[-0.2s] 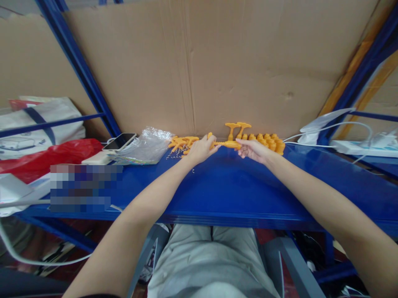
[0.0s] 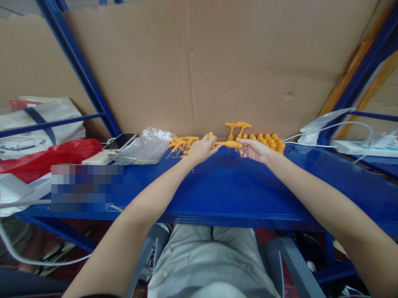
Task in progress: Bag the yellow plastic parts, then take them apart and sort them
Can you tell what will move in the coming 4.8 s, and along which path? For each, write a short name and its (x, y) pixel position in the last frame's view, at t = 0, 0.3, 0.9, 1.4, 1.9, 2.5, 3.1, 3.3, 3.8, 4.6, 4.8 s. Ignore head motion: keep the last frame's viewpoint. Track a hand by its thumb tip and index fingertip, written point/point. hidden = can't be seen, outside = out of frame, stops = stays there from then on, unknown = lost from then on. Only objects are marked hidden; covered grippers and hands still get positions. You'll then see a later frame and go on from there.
yellow T-handle corkscrew: (213, 142) (214, 142) (215, 142) (217, 145) (227, 125) (224, 127) (223, 127) (220, 127) stops
yellow plastic corkscrew sleeve: (233, 145) (234, 144) (235, 144) (232, 148) (227, 139) (223, 139) (220, 139) stops
left hand: (219, 146)/(214, 141) (220, 146)/(214, 141) (221, 146)/(215, 141) (220, 149)/(217, 144) (211, 146)/(213, 138) (211, 147)/(212, 148) (212, 149)/(214, 150) (213, 149)/(214, 151) (210, 150)/(212, 152) (199, 154)/(202, 150) (195, 161)/(205, 149)
right hand: (234, 140)/(235, 144) (234, 137)/(236, 143) (235, 137)/(237, 145) (224, 149)/(223, 148) (226, 133)/(227, 135) (224, 133)/(224, 134) (224, 135)/(225, 139) (238, 134)/(238, 138) (247, 137)/(244, 135) (246, 141)/(246, 141) (246, 144)/(246, 144)

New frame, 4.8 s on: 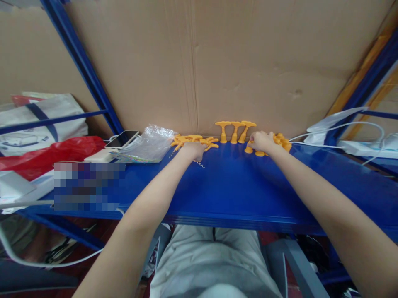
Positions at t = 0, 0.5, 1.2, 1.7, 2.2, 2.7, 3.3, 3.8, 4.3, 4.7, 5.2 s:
yellow T-handle corkscrew: (195, 157) (197, 157) (206, 149) (214, 145) stops
yellow plastic corkscrew sleeve: (249, 148) (247, 150) (244, 150) (238, 150) (238, 146) (234, 146) (233, 146) (230, 145) stops
left hand: (198, 159)/(208, 148) (192, 163)/(202, 150) (199, 148)/(201, 147) (207, 147)/(209, 147) (208, 146)/(211, 147) (212, 147)/(216, 145) (217, 148)/(217, 147) (215, 146)/(214, 146) stops
right hand: (250, 143)/(250, 143) (247, 146)/(248, 145) (244, 144)/(244, 144) (235, 153)/(236, 149) (237, 149)/(236, 144) (231, 148)/(228, 142) (231, 149)/(226, 142) (234, 146)/(233, 143) (232, 144)/(236, 143) (233, 138)/(238, 148) (232, 147)/(233, 142)

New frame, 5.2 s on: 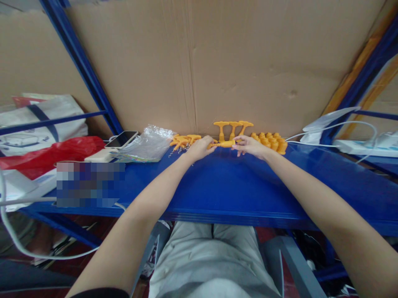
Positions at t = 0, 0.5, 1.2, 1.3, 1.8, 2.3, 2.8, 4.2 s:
yellow T-handle corkscrew: (212, 145) (213, 145) (214, 146) (213, 146) (213, 145) (214, 145) (216, 145) (250, 125)
yellow plastic corkscrew sleeve: (228, 144) (229, 145) (230, 146) (229, 147) (229, 145) (229, 145) (228, 147) (246, 137)
left hand: (213, 146)/(212, 146) (214, 147)/(213, 145) (215, 147)/(214, 146) (214, 147)/(214, 146) (215, 146)/(214, 146) (215, 146)/(214, 145) (216, 148)/(216, 147) (206, 151)/(208, 151)
right hand: (229, 146)/(230, 142) (230, 134)/(233, 149) (232, 133)/(232, 151) (231, 134)/(232, 149) (229, 148)/(230, 141) (230, 142)/(230, 147) (223, 145)/(221, 144) (245, 130)/(249, 130)

